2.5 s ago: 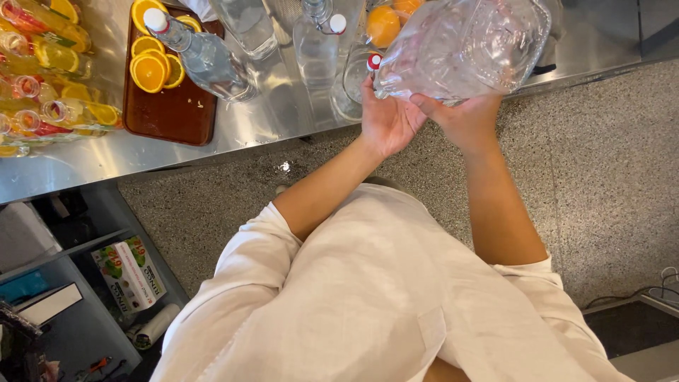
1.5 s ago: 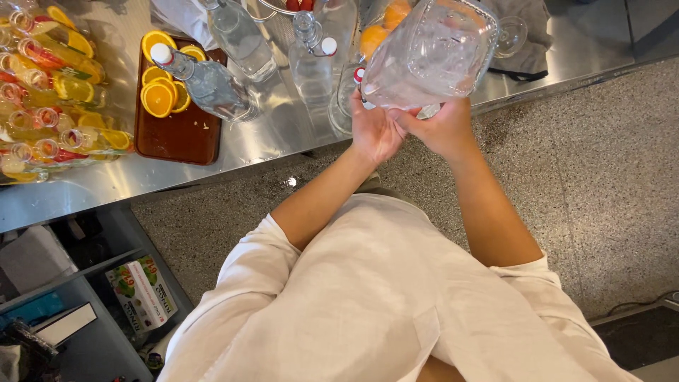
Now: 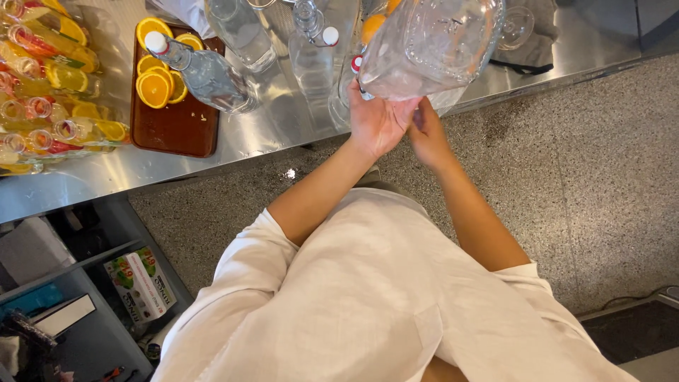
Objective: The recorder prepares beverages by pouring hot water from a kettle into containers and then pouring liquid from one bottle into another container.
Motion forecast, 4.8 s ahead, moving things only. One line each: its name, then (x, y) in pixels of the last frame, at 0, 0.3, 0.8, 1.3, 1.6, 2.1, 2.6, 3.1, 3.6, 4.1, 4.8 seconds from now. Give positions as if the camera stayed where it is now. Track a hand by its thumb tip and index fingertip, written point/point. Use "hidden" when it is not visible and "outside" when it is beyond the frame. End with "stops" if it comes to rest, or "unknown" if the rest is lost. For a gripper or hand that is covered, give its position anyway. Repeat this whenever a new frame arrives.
right hand: (403, 119)/(408, 89) (386, 137)/(386, 111) (373, 129)/(377, 100) (375, 127)/(378, 99) (372, 124)/(375, 98) (374, 116)/(372, 94) (374, 116)/(372, 96) (371, 124)/(367, 107) (371, 117)/(370, 93) (372, 116)/(368, 95) (370, 125)/(369, 104)

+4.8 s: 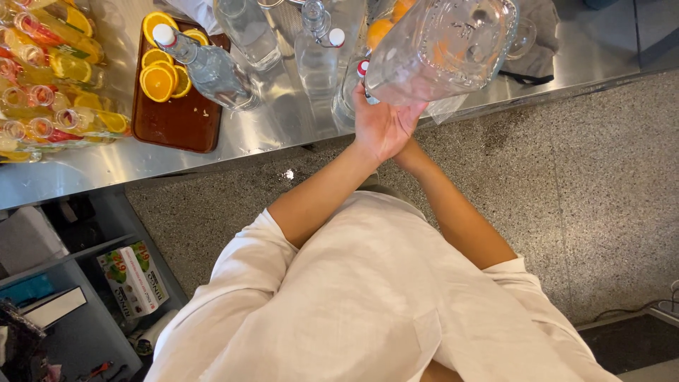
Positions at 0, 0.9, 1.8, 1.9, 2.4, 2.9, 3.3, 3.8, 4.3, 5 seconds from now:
clear glass swing-top bottle with red and white stopper: (435, 53) (454, 62) (473, 82) (475, 83) (474, 111) (467, 127) (421, 143) (309, 146) (295, 120) (291, 116)
clear glass pitcher with handle: (355, 98) (355, 98) (355, 98) (355, 98) (355, 98) (355, 98) (355, 98) (371, 103) (387, 116) (371, 159)
left hand: (360, 76)/(409, 66) (365, 78)/(416, 68) (372, 74)/(431, 72) (371, 73)/(432, 71) (371, 76)/(430, 78) (369, 73)/(420, 76) (321, 65)/(385, 58) (281, 131)/(286, 99) (295, 117)/(278, 95) (301, 112)/(263, 86)
right hand: (374, 127)/(374, 105) (386, 117)/(379, 101) (425, 116)/(417, 90) (427, 117)/(421, 88) (391, 124)/(389, 107) (385, 142)/(386, 117) (379, 127)/(374, 134) (382, 126)/(380, 136) (406, 117)/(409, 140) (414, 156)/(417, 171)

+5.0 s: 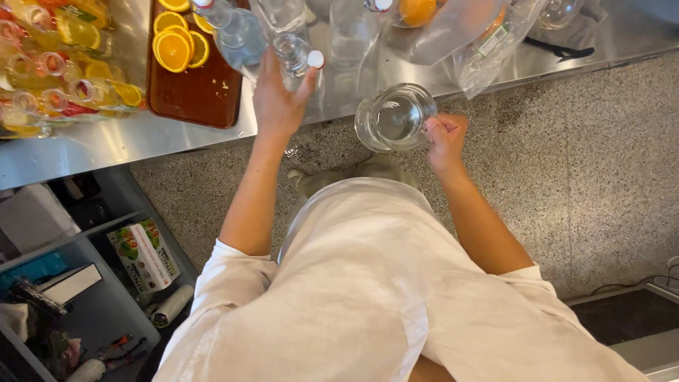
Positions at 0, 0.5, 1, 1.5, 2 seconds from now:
clear glass swing-top bottle with red and white stopper: (308, 72) (281, 65) stops
clear glass pitcher with handle: (396, 118) (342, 151) (255, 225) (101, 360) outside
left hand: (315, 71)/(274, 41) (313, 125)/(262, 76) (330, 211)/(291, 154) (267, 227)/(205, 193) (185, 255)/(125, 219)
right hand: (431, 122)/(432, 138) (439, 158)/(429, 159) (393, 142)/(386, 145) (290, 163)/(292, 177) (225, 201)/(225, 205)

